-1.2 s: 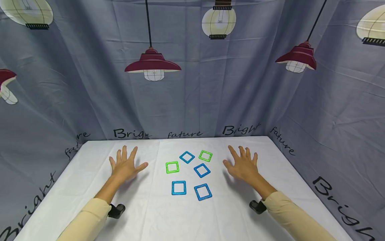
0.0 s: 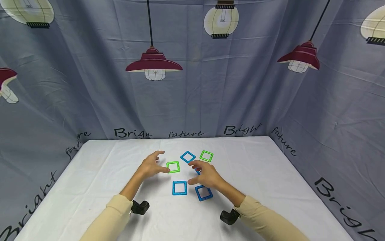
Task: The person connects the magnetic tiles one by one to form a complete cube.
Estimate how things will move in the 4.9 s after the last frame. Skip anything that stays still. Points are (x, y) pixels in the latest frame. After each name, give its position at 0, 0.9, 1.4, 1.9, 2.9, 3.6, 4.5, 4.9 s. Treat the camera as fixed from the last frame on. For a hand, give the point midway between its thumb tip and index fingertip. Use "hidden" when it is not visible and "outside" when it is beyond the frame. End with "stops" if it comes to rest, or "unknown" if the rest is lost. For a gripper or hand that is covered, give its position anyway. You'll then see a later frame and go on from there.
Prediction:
green square magnetic tile: (173, 167) (173, 168) (171, 172) (168, 178) (168, 179) (170, 176) (174, 175) (174, 174)
blue square magnetic tile: (180, 187) (180, 188) (181, 185) (184, 180) stops
left hand: (172, 161) (174, 169) (171, 173) (168, 179) (168, 181) (174, 168) (178, 170) (179, 169)
right hand: (193, 174) (187, 189) (188, 186) (191, 181) stops

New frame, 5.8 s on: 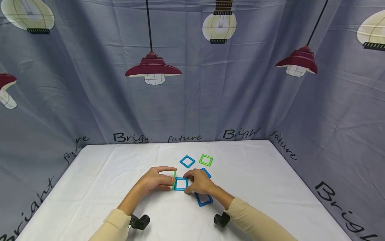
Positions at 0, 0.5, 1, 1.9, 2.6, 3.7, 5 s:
blue square magnetic tile: (188, 161) (188, 161) (188, 161) (184, 165) (183, 171) stops
right hand: (188, 185) (189, 184) (195, 160) (191, 165) (190, 170) (190, 171) (192, 168)

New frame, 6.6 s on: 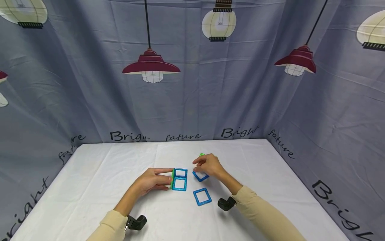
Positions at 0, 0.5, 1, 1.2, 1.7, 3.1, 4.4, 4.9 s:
blue square magnetic tile: (202, 196) (202, 196) (202, 196) (202, 196) (203, 196) (194, 186) (192, 182) (188, 179)
right hand: (198, 167) (209, 172) (210, 182) (210, 188) (210, 196) (202, 186) (199, 181) (192, 177)

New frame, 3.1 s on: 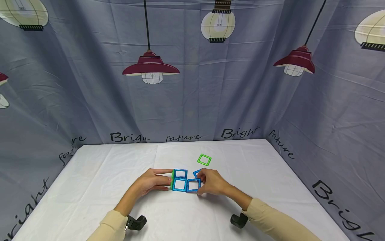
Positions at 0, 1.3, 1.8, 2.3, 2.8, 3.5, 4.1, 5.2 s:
blue square magnetic tile: (194, 186) (192, 182) (188, 180) (187, 179) (187, 180) (187, 180) (188, 180) (185, 176)
right hand: (202, 186) (199, 182) (192, 178) (190, 178) (190, 177) (191, 179) (191, 178) (192, 175)

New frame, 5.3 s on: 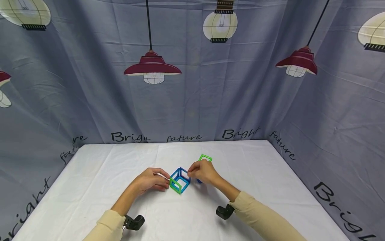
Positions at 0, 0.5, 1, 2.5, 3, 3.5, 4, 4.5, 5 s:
green square magnetic tile: (175, 186) (182, 186) stops
left hand: (174, 181) (177, 185) (180, 173) (183, 176) stops
right hand: (193, 174) (193, 169) (192, 167) (198, 167) (209, 173) (209, 176) (209, 180) (206, 182) (204, 183)

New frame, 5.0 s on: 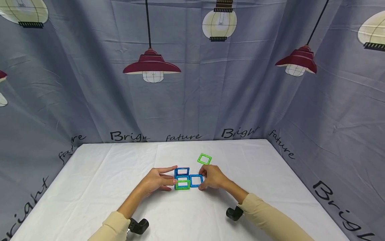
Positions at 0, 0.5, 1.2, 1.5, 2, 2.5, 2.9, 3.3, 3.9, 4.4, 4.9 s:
right hand: (204, 182) (204, 180) (198, 174) (196, 174) (194, 175) (194, 174) (195, 175) (195, 175) (198, 170) (208, 155) (211, 159)

